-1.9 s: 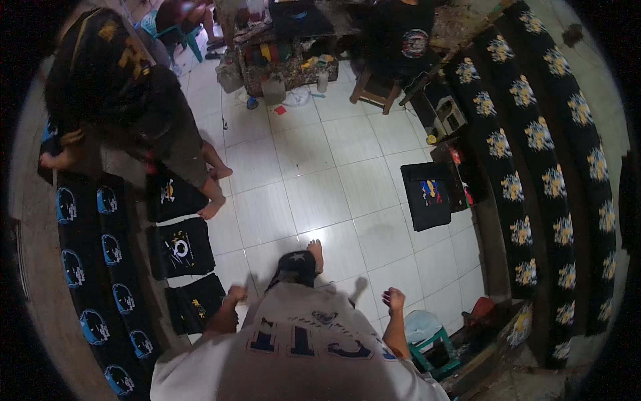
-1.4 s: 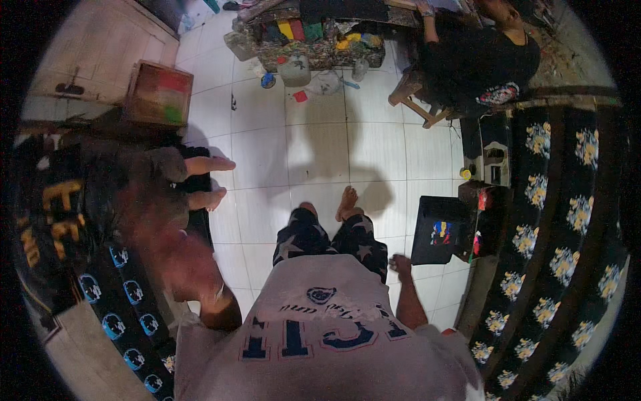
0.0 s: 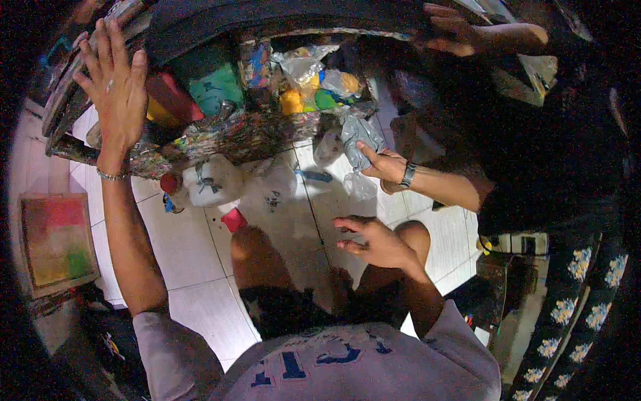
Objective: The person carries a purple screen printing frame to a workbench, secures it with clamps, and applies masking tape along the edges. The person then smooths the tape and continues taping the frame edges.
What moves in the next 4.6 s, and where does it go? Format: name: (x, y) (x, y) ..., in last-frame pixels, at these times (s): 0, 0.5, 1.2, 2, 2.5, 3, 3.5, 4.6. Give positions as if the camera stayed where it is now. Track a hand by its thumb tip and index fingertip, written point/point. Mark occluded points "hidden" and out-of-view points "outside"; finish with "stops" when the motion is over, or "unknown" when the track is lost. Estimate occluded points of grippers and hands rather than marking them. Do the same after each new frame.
small grey plastic bag: (361, 138) (368, 171) (355, 177) hidden hidden hidden hidden hidden
left hand: (140, 53)/(114, 18) (154, 46)/(121, 16) (100, 157)/(88, 112) unknown
right hand: (347, 239)/(338, 219) (381, 161)/(381, 153) (398, 157)/(383, 136) unknown

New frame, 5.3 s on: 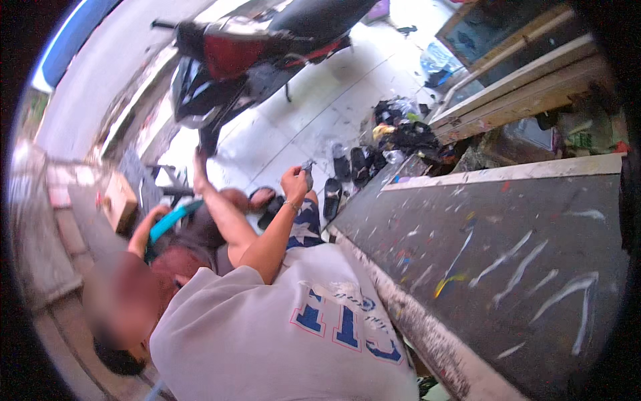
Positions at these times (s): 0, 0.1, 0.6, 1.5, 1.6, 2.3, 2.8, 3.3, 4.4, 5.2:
small grey plastic bag: (306, 175) (315, 157) (349, 90) (402, 1) outside (438, 7) (445, 9) (447, 6) (478, 20) (491, 28)
purple screen printing frame with yellow logo: (378, 11) (378, 11) (378, 11) (378, 11) (378, 11) (378, 11) (366, 5) (367, 13) (413, 20) (461, 10)
left hand: (303, 171)/(301, 168) (311, 151)/(309, 149) (348, 83)/(348, 83) outside outside outside outside outside outside outside
right hand: (487, 300)/(515, 314) (482, 287)/(508, 301) (452, 130)/(471, 131) (404, 1)/(406, 7) outside/(412, 2) (437, 6)/(439, 8) (445, 8)/(448, 11) (447, 4)/(450, 7) (479, 19)/(479, 21) (491, 27)/(492, 30)

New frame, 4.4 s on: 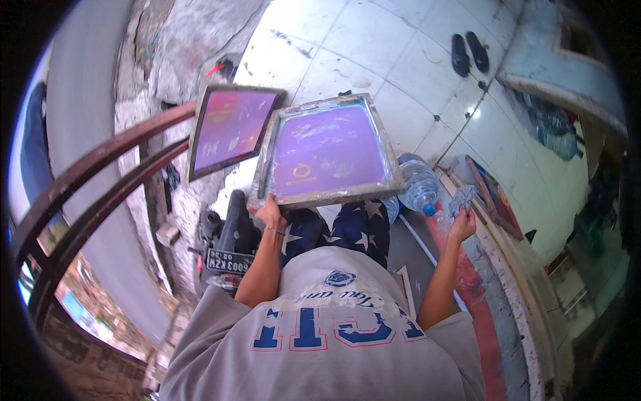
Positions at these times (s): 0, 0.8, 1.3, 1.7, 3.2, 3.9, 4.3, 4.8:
small grey plastic bag: (462, 199) (483, 232) (527, 231) (545, 227) (551, 251) (580, 224) (600, 166) (587, 74)
purple screen printing frame with yellow logo: (327, 150) (473, 104) (540, 142) (565, 155) (590, 181) hidden hidden hidden
left hand: (272, 191)/(266, 202) (530, 100)/(532, 71) (592, 165)/(598, 149) (604, 188)/(610, 177) (616, 199)/(622, 190) unknown
right hand: (463, 206)/(463, 204) (478, 236)/(479, 234) (522, 234)/(520, 233) (543, 228)/(540, 229) (549, 254)/(547, 255) (578, 225)/(577, 223) (595, 170)/(596, 166) (587, 77)/(585, 71)

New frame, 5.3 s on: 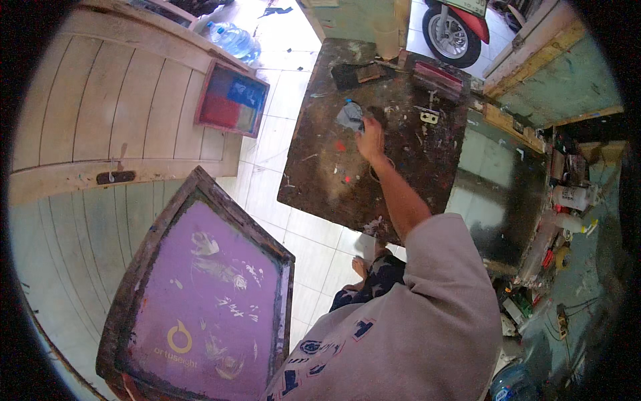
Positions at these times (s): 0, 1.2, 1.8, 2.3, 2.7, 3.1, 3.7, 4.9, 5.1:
purple screen printing frame with yellow logo: (203, 296) (495, 238) (498, 214) (504, 211) (507, 212) (515, 236) (510, 241) stops
left hand: (104, 354)/(94, 349) (379, 269)/(380, 261) (415, 260)/(415, 258) (424, 262)/(424, 261) (434, 262)/(427, 267) unknown
right hand: (360, 130)/(361, 120) (529, 251)/(540, 244) (521, 227)/(533, 222) (523, 227)/(534, 222) (524, 226)/(534, 221) (504, 278)/(510, 277) (459, 310)/(460, 309) (446, 320)/(443, 318) (459, 308)/(458, 307)

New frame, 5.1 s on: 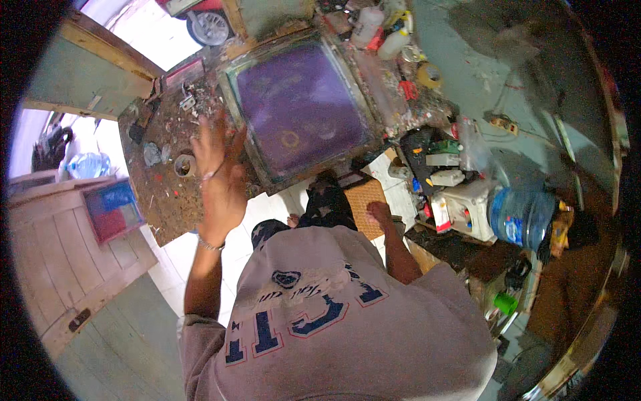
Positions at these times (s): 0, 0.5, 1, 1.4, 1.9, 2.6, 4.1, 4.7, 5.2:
purple screen printing frame with yellow logo: (298, 108) (294, 120) (296, 120) (298, 118) (300, 118) (303, 106) (292, 105) (294, 113) (298, 113)
metal screw clamp: hidden hidden hidden hidden hidden hidden (421, 113) (368, 65) (283, 47)
left hand: (245, 198)/(225, 155) (263, 187)/(248, 189) (259, 172)/(249, 172) (254, 157)/(238, 158) (260, 156)/(243, 154) (261, 155)/(245, 153) (243, 150)/(227, 141) (255, 90)/(240, 76) (266, 56)/(261, 41)
right hand: (370, 206)/(370, 206) (371, 188)/(372, 182) (366, 169)/(367, 169) (355, 109)/(362, 99) (354, 95)/(358, 90) (181, 103)/(182, 85) (424, 100)/(426, 91) (374, 55)/(370, 48) (276, 33)/(281, 24)

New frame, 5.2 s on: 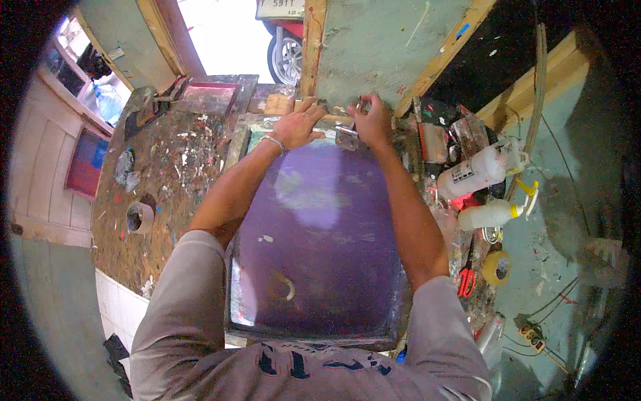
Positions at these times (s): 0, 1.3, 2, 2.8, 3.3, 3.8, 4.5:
purple screen printing frame with yellow logo: (319, 231) (315, 234) (293, 224) (296, 226) (300, 236) stops
metal screw clamp: (347, 135) (433, 255) (392, 236) (395, 232) (327, 170) (331, 121) (330, 119)
left hand: (319, 134)/(324, 109) (228, 243)/(203, 210) (207, 229)/(197, 203) (207, 209)/(186, 184) (332, 181)/(322, 166) (338, 129)/(328, 122) (334, 124)/(327, 119)
right hand: (349, 108)/(363, 99) (420, 219)/(421, 219) (386, 214)/(391, 226) (393, 199)/(396, 200) (333, 139)/(345, 136) (332, 103)/(346, 102) (325, 106)/(338, 107)

